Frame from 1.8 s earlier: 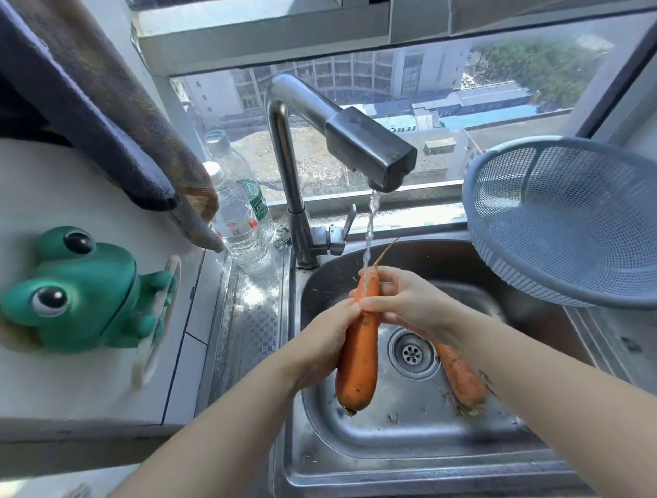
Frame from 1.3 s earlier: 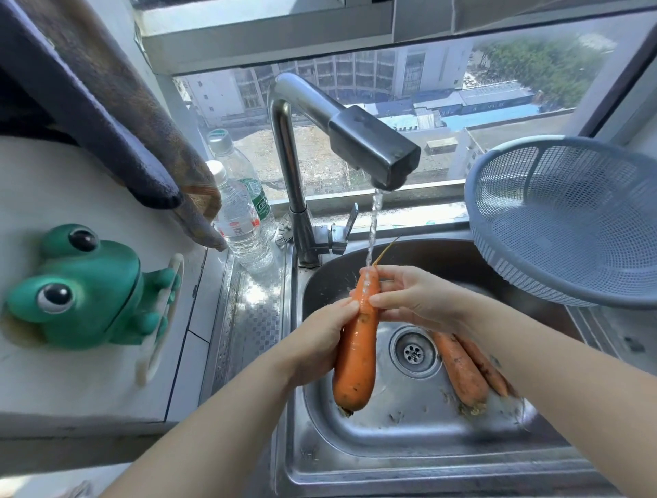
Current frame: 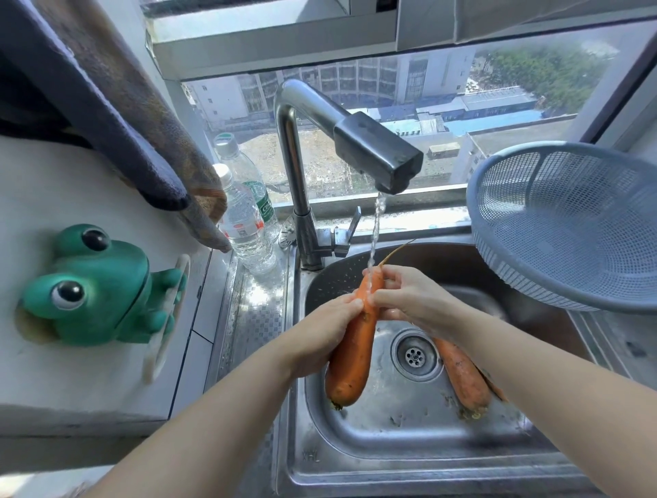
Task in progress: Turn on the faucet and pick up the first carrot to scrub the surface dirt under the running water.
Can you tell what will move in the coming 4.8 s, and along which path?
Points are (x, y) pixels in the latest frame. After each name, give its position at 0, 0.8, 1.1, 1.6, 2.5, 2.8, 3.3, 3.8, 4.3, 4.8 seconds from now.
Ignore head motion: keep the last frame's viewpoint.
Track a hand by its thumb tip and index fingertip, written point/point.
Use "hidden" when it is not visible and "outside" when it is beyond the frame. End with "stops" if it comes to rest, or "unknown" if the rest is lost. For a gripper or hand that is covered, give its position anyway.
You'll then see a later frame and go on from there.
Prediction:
large orange carrot: (356, 339) (348, 353) (343, 355) (347, 355) (353, 347) (352, 349) (351, 351) (354, 354) (318, 376) (327, 370)
left hand: (367, 299)/(390, 297) (359, 315)/(381, 310) (352, 314)/(375, 315) (359, 314)/(379, 311) (364, 304)/(381, 297) (364, 307)/(380, 301) (361, 311)/(377, 299) (362, 319)/(377, 305) (335, 336)/(352, 331) (335, 322)/(349, 333)
right hand: (368, 303)/(358, 285) (367, 290)/(352, 295) (363, 303)/(348, 299) (368, 277)/(352, 296) (371, 301)/(355, 291) (371, 306)/(355, 295) (365, 290)/(352, 290) (374, 280)/(357, 283) (361, 283)/(350, 277) (370, 289)/(361, 294)

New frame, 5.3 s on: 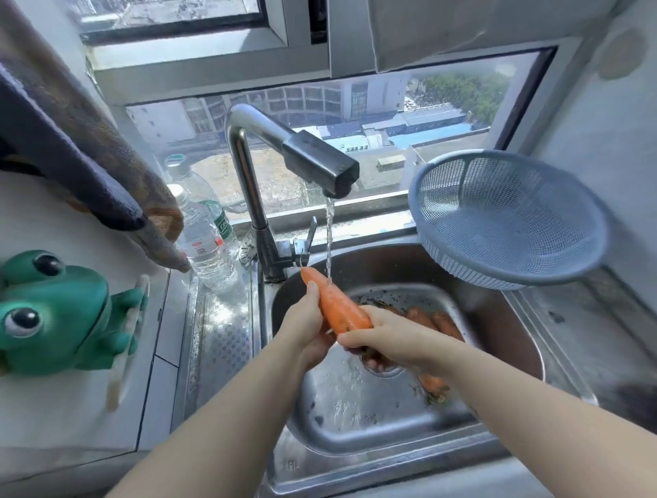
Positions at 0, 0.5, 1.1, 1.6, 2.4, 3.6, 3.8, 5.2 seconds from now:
large orange carrot: (340, 309) (329, 305) (359, 295) (360, 307) (368, 317) (360, 316) (361, 317) (372, 329)
left hand: (316, 276)/(336, 296) (330, 295)/(340, 280) (346, 305)/(335, 284) (315, 281)/(333, 287) (326, 279)/(330, 267) (340, 289)/(323, 262) (333, 291)/(324, 266) (339, 291)/(344, 281)
right hand: (337, 339)/(340, 332) (329, 341)/(328, 329) (356, 272)/(366, 292) (346, 335)/(351, 317) (348, 336)/(359, 335) (348, 337)/(358, 333) (351, 340)/(364, 336) (366, 359)/(365, 344)

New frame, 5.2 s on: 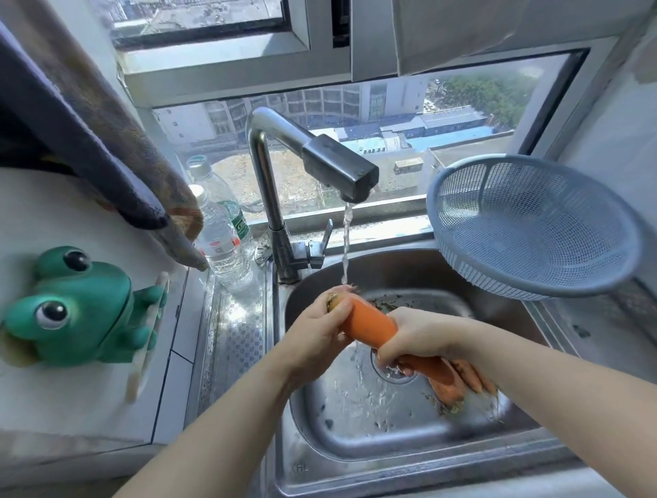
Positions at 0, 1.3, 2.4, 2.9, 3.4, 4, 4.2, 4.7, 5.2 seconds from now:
large orange carrot: (386, 335) (381, 325) (382, 297) (384, 291) (383, 290) (388, 298) (388, 294) (384, 296) (377, 292)
left hand: (354, 295)/(358, 285) (344, 287)/(344, 281) (355, 289)/(356, 273) (344, 281)/(352, 264) (350, 285)/(351, 268) (349, 289)/(357, 277) (352, 293)/(356, 269) (344, 279)/(355, 276) (355, 268)/(346, 267)
right hand: (379, 365)/(378, 350) (377, 332)/(381, 316) (382, 301)/(379, 284) (383, 294)/(378, 277) (379, 295)/(378, 278) (386, 308)/(383, 291) (385, 305)/(380, 287) (382, 306)/(380, 288) (374, 298)/(374, 283)

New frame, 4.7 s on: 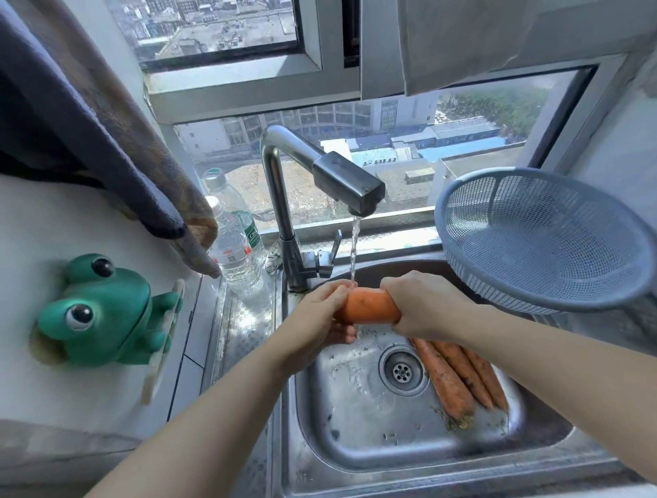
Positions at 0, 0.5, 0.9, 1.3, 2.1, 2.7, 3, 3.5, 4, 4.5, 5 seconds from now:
large orange carrot: (391, 307) (384, 303) (383, 307) (381, 300) (381, 295) (379, 294) (380, 294) (384, 297) (381, 304) (376, 301) (369, 295)
left hand: (352, 289)/(363, 287) (363, 279)/(354, 277) (354, 303)/(352, 283) (353, 297)/(350, 277) (357, 283)/(348, 269) (353, 287)/(348, 268) (354, 292)/(348, 271) (324, 273)/(347, 274) (361, 289)/(329, 260) (359, 287)/(331, 262) (355, 279)/(318, 252)
right hand: (389, 317)/(387, 299) (381, 308)/(381, 293) (382, 313)/(380, 299) (380, 305)/(377, 292) (381, 298)/(375, 284) (380, 294)/(374, 280) (380, 296)/(375, 283) (379, 304)/(377, 291) (366, 326)/(376, 313) (363, 320)/(370, 308) (360, 314)/(369, 304)

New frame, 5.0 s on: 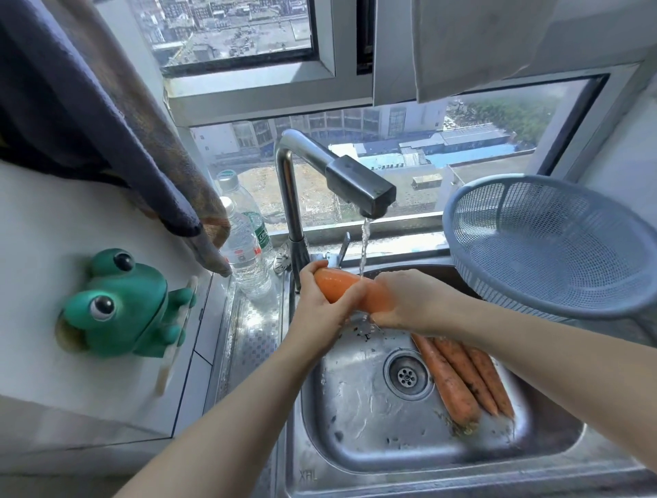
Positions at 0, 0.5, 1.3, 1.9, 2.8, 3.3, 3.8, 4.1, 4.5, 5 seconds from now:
large orange carrot: (377, 297) (376, 302) (367, 297) (365, 298) (363, 313) (391, 324) (388, 315) (396, 316) (398, 322) (389, 318)
left hand: (363, 280)/(328, 253) (366, 291)/(329, 259) (340, 280)/(318, 255) (346, 272)/(319, 248) (314, 262)/(335, 271) (387, 282)/(365, 268) (346, 271)/(358, 271) (354, 267)/(370, 277) (381, 271)/(373, 263) (345, 271)/(353, 266)
right hand: (367, 315)/(377, 305) (367, 320)/(376, 307) (348, 313)/(361, 309) (354, 300)/(357, 314) (335, 314)/(357, 312) (375, 344)/(380, 336) (382, 324)/(384, 300) (394, 328)/(395, 307) (380, 347)/(386, 337) (381, 330)/(382, 305)

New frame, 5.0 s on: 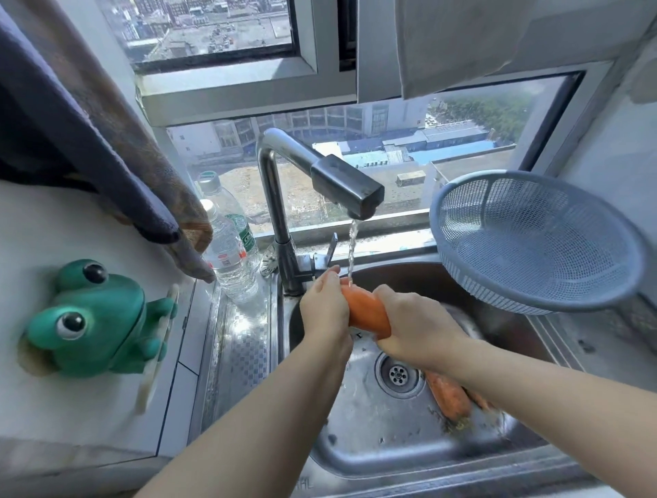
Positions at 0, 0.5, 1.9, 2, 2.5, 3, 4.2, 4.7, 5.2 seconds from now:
large orange carrot: (380, 319) (377, 313) (391, 323) (393, 320) (395, 322) (401, 322) (407, 332) (405, 338) (418, 340)
left hand: (334, 273)/(342, 267) (330, 268)/(339, 253) (348, 282)/(371, 288) (347, 285)/(367, 281) (349, 289)/(362, 282) (350, 291)/(357, 288) (346, 286)/(360, 287) (330, 274)/(349, 294) (359, 273)/(383, 292)
right hand: (372, 332)/(373, 306) (370, 331)/(374, 316) (378, 344)/(373, 318) (379, 341)/(372, 308) (366, 349)/(375, 300) (370, 338)/(366, 309) (375, 320)/(364, 320) (376, 328)/(364, 325) (391, 296)/(372, 330)

